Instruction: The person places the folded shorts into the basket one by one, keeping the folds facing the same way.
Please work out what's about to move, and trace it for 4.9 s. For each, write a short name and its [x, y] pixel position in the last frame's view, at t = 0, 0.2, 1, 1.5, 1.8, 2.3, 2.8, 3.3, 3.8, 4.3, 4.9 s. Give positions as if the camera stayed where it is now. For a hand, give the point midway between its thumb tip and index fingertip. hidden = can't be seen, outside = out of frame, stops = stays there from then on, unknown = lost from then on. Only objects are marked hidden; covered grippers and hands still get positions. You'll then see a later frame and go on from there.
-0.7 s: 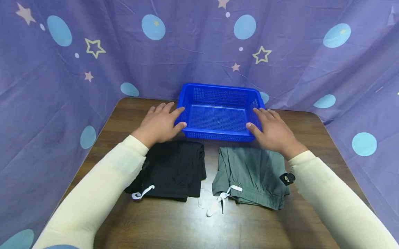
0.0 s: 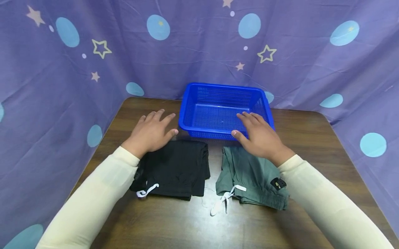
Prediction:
folded black shorts: [174, 169] [174, 169] [174, 169] [174, 169] [174, 169] [175, 168] [181, 169] [184, 166] [185, 166] [185, 165] [184, 163]
left hand: [171, 122] [166, 124] [149, 135] [148, 147] [147, 149] [151, 152] [158, 154] [159, 156] [159, 151] stops
right hand: [231, 123] [225, 126] [213, 142] [210, 151] [209, 157] [205, 162] [203, 162] [202, 158] [196, 167] [197, 165] [198, 161]

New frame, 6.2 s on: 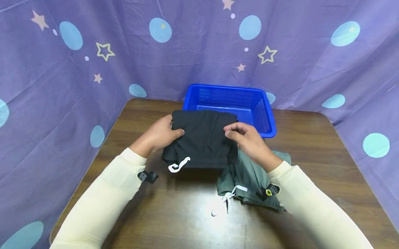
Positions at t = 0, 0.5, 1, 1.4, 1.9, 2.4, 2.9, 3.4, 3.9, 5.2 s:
folded black shorts: [202, 138] [215, 128] [220, 122] [223, 119] [225, 114] [224, 110] [224, 109] [224, 112] [225, 114] [224, 116]
left hand: [177, 126] [187, 117] [191, 113] [197, 115] [202, 108] [203, 104] [205, 104] [208, 109] [210, 111] [204, 111]
right hand: [220, 132] [232, 121] [240, 117] [242, 115] [244, 109] [241, 105] [240, 104] [237, 108] stops

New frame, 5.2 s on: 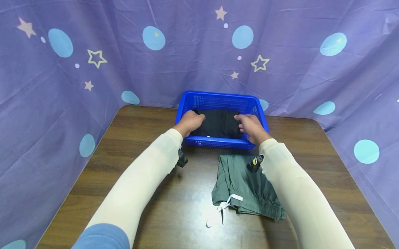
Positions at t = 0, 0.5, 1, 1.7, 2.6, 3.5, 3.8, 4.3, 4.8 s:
left hand: [198, 118] [197, 119] [205, 115] [216, 125] [216, 145] [214, 157] [215, 160] [214, 164] [213, 173]
right hand: [232, 116] [235, 112] [246, 115] [268, 127] [288, 143] [286, 159] [284, 162] [283, 166] [278, 176]

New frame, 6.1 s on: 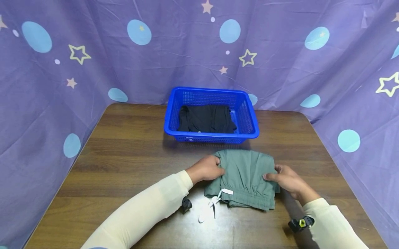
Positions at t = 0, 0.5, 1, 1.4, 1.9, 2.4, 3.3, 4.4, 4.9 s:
folded green shorts: [244, 179] [242, 179] [239, 177] [239, 174] [238, 171] [231, 165] [214, 151] [210, 131] [210, 127]
left hand: [214, 171] [213, 169] [209, 168] [208, 166] [207, 164] [199, 158] [180, 146] [179, 121] [183, 120]
right hand: [259, 174] [258, 173] [257, 171] [257, 168] [257, 165] [250, 157] [234, 142] [232, 121] [234, 118]

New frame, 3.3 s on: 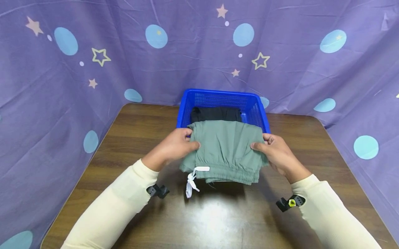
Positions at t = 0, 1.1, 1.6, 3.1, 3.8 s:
folded green shorts: [225, 151] [222, 132] [222, 128] [221, 117] [222, 112]
left hand: [193, 146] [192, 121] [195, 121] [192, 106] [198, 108]
right hand: [246, 143] [243, 122] [245, 120] [240, 105] [240, 101]

